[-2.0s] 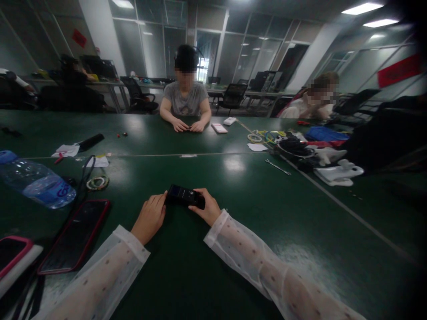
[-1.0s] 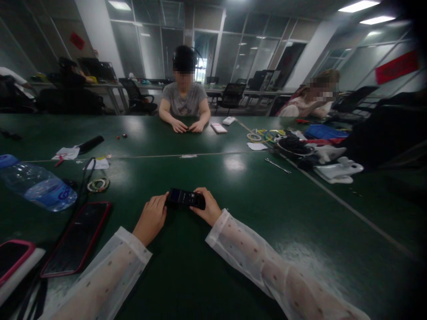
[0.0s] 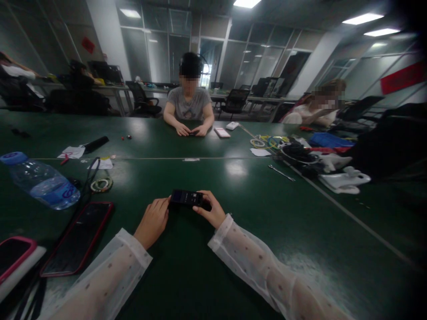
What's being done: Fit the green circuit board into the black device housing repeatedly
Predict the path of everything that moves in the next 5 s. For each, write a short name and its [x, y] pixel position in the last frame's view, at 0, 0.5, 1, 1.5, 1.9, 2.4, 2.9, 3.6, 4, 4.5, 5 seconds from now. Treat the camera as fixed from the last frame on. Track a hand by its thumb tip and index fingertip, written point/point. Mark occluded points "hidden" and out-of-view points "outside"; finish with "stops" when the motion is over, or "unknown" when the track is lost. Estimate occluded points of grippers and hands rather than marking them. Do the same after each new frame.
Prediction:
black device housing: [191, 199] [191, 199] [192, 200] [192, 201] [191, 201] [191, 201] [191, 202] [192, 199] [193, 198] [213, 186] [208, 191]
right hand: [194, 209]/[198, 194] [195, 208]/[198, 194] [195, 209]/[198, 194] [195, 209]/[198, 194] [195, 210]/[198, 194] [194, 211]/[197, 195] [193, 212]/[197, 196] [194, 209]/[198, 196] [195, 209]/[200, 196] [211, 193]/[221, 186] [207, 197]/[217, 186]

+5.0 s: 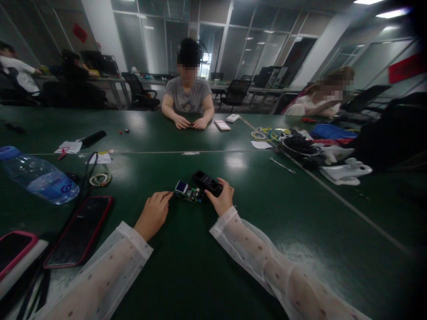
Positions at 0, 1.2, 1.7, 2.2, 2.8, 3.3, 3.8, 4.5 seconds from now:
black device housing: [208, 184] [205, 179] [194, 190] [191, 192] stops
right hand: [207, 190]/[217, 179] [208, 189]/[216, 178] [197, 199]/[201, 185] [195, 203]/[197, 189] stops

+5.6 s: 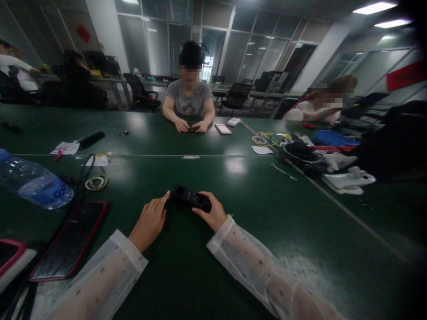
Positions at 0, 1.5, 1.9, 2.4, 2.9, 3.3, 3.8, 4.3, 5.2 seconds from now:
black device housing: [191, 199] [208, 187] [193, 196] [191, 200] stops
right hand: [194, 209]/[199, 194] [207, 196]/[217, 187] [197, 206]/[204, 191] [194, 209]/[198, 194] stops

